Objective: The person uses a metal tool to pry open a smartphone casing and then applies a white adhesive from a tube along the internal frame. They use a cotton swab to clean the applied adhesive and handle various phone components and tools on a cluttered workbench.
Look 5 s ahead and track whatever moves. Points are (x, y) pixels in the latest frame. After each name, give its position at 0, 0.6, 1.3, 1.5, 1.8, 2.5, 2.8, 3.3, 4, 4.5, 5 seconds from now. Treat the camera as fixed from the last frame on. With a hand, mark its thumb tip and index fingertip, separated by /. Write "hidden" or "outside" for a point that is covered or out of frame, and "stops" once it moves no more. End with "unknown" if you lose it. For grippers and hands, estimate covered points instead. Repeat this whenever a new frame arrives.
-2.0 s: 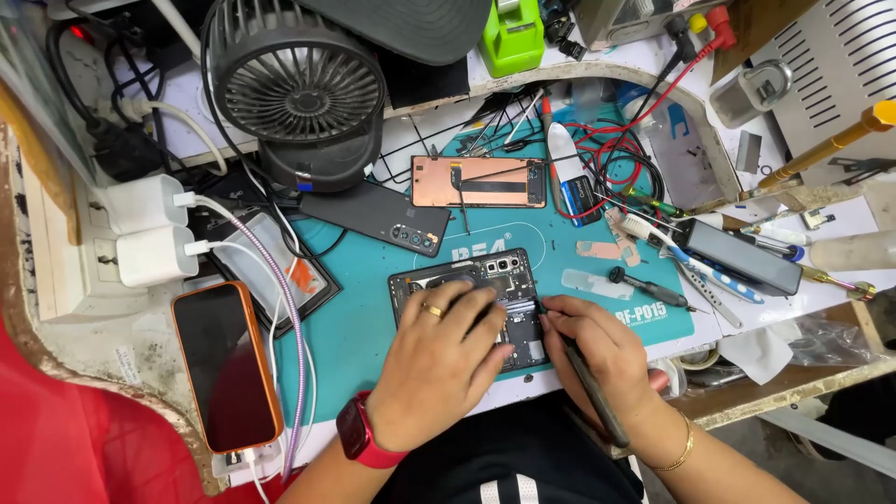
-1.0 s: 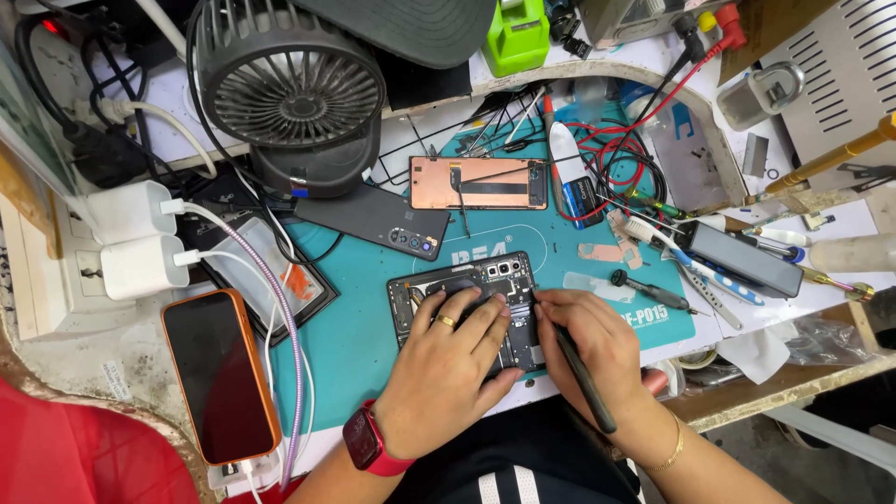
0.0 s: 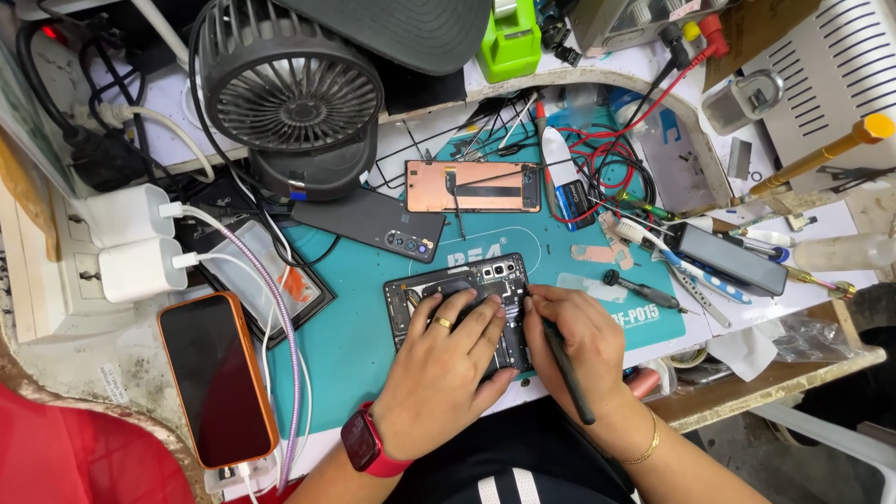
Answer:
dark-handled metal pry tool: (564, 364) (558, 339) (561, 332) (559, 330) (568, 336) (619, 359) (629, 244) (577, 213) (554, 187) (528, 187) (545, 200)
right hand: (530, 304)/(534, 312) (522, 286)/(525, 292) (523, 282)/(526, 289) (521, 279)/(524, 287) (528, 288)/(530, 294) (557, 308)/(561, 313) (559, 250)/(554, 247) (526, 243)/(523, 246) (521, 240)/(521, 248) (515, 247)/(519, 255) (526, 254)/(523, 264)

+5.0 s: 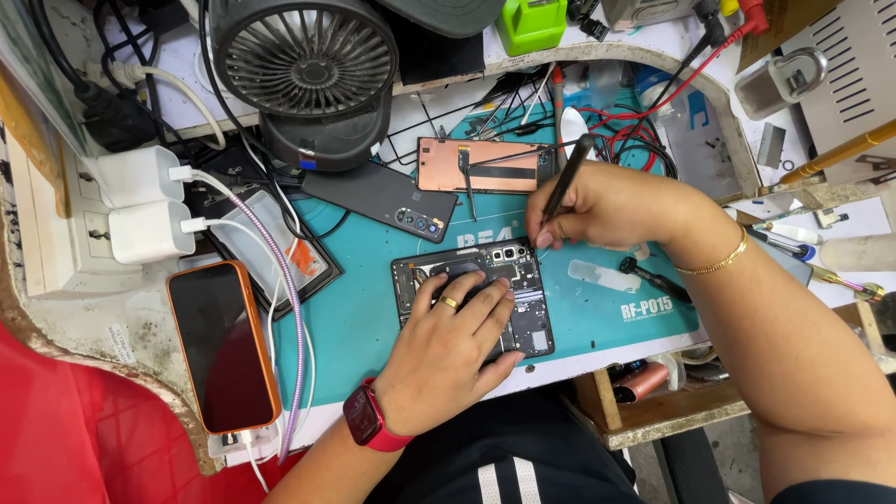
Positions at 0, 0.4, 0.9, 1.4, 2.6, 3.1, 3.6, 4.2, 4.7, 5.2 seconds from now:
dark-handled metal pry tool: (564, 182) (564, 200) (563, 208) (560, 215) (622, 259) (615, 277) (756, 304) (687, 334) (647, 315) (647, 315)
grey electric glue remover with metal rod: (777, 258) (777, 258) (777, 258) (777, 258) (777, 258) (777, 258) (777, 258) (777, 258) (777, 258) (748, 253)
left hand: (523, 353)/(511, 295) (523, 353)/(511, 295) (524, 353)/(512, 295) (524, 353)/(512, 295) (428, 301)/(443, 290) (434, 301)/(450, 295) (492, 320)/(498, 288) (507, 313)/(508, 309) (549, 356)/(559, 315) (479, 382)/(486, 348)
right hand: (541, 237)/(537, 247) (537, 258)/(534, 261) (534, 258)/(536, 262) (532, 268)/(535, 271) (560, 278)/(560, 280) (548, 286)/(548, 290) (646, 289)/(655, 299) (702, 352)/(684, 335) (751, 315)/(747, 299) (744, 273)/(760, 230)

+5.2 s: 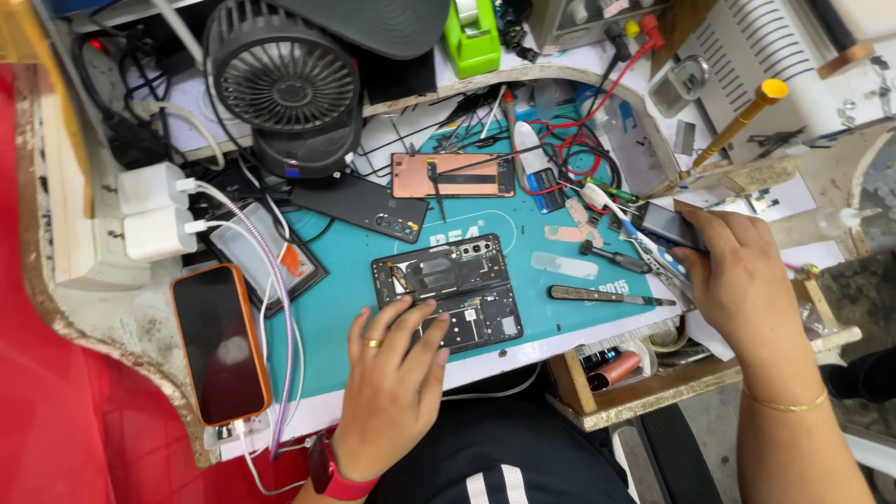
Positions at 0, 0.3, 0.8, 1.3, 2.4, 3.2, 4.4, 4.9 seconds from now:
grey electric glue remover with metal rod: (675, 228) (709, 229) (627, 409) (596, 426) (606, 421) (603, 418) (592, 411) (587, 406)
left hand: (442, 351)/(447, 322) (394, 356)/(399, 328) (395, 350)/(399, 325) stops
right hand: (679, 249)/(686, 210) (718, 254)/(739, 208) (619, 366)/(582, 332) (571, 362)/(540, 371) (580, 355)/(562, 374) (577, 357)/(551, 374) (571, 350)/(542, 361) (569, 350)/(540, 354)

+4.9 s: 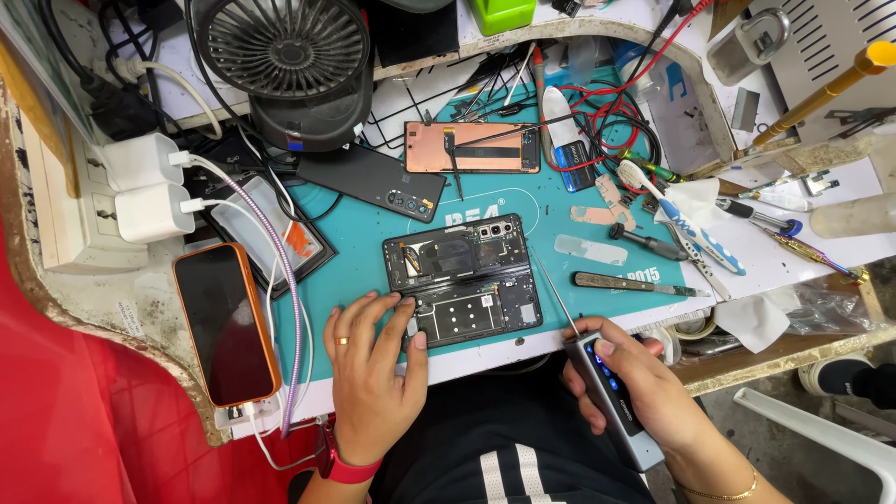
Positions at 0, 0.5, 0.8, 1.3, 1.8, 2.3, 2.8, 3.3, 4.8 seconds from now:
grey electric glue remover with metal rod: (613, 400) (622, 412) (618, 411) (650, 402) (657, 439) (672, 392) (638, 379) (619, 356) (631, 270)
left hand: (417, 336)/(414, 306) (418, 336)/(415, 307) (418, 336)/(415, 307) (563, 334)/(548, 271) (543, 357)/(549, 345) (517, 416)/(485, 429) (502, 404)/(506, 391) (464, 350)/(457, 313) (461, 348)/(453, 311)
right hand: (597, 342)/(564, 343) (599, 353)/(568, 354) (599, 351)/(566, 352) (642, 346)/(609, 337) (646, 419)/(615, 403) (654, 369)/(617, 347) (614, 347)/(590, 328) (587, 307)/(568, 309) (612, 279)/(596, 249)

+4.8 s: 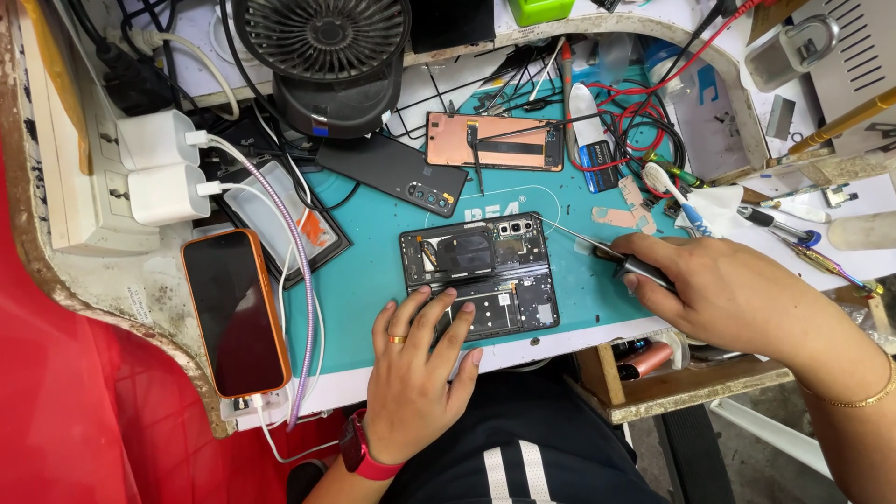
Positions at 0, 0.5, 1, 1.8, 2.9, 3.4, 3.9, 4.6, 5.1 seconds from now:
grey electric glue remover with metal rod: (652, 276) (650, 276) (652, 278) (655, 260) (654, 426) (639, 347) (585, 332) (554, 374) (504, 428)
left hand: (478, 348)/(472, 310) (477, 348)/(471, 310) (478, 348)/(471, 311) (477, 347)/(471, 310) (496, 401)/(483, 412) (215, 417)/(148, 385) (350, 476)/(363, 465) (421, 398)/(410, 354) (407, 391)/(402, 349)
right hand: (633, 284)/(616, 253) (630, 284)/(613, 250) (633, 286)/(619, 253) (646, 271)/(624, 234) (640, 439)/(595, 402) (615, 346)/(595, 319) (563, 328)/(551, 314) (494, 338)/(487, 348) (475, 362)/(456, 376)

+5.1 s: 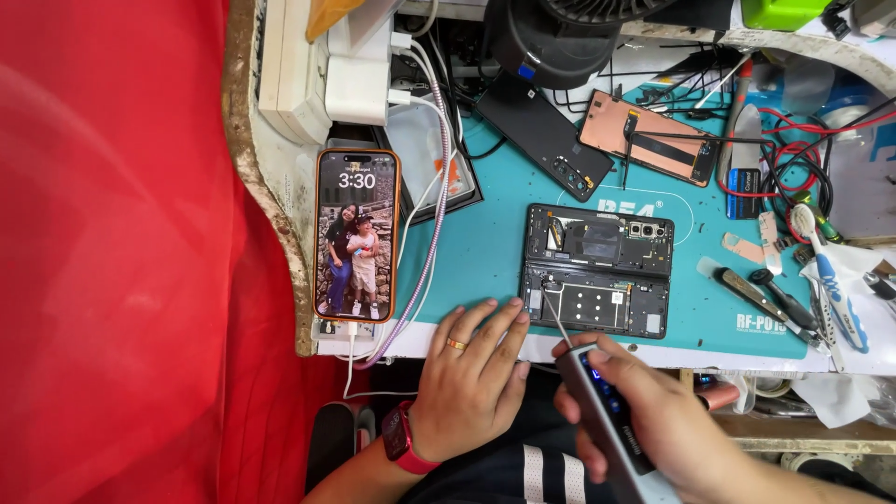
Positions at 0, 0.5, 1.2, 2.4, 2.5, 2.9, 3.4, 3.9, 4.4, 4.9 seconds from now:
grey electric glue remover with metal rod: (612, 423) (583, 424) (584, 416) (766, 461) (769, 461) outside outside outside outside outside
left hand: (523, 361)/(527, 317) (506, 360)/(524, 318) (505, 361)/(523, 316) (543, 303)/(537, 244) (546, 302)/(530, 243) (638, 397)/(643, 336) (695, 398)/(696, 367) (672, 386)/(667, 329) (666, 469)/(603, 459) (596, 432)/(597, 411)
right hand: (594, 350)/(561, 359) (583, 348)/(527, 348) (583, 336)/(530, 336) (774, 393)/(714, 380) (780, 397)/(730, 376) outside outside outside outside outside

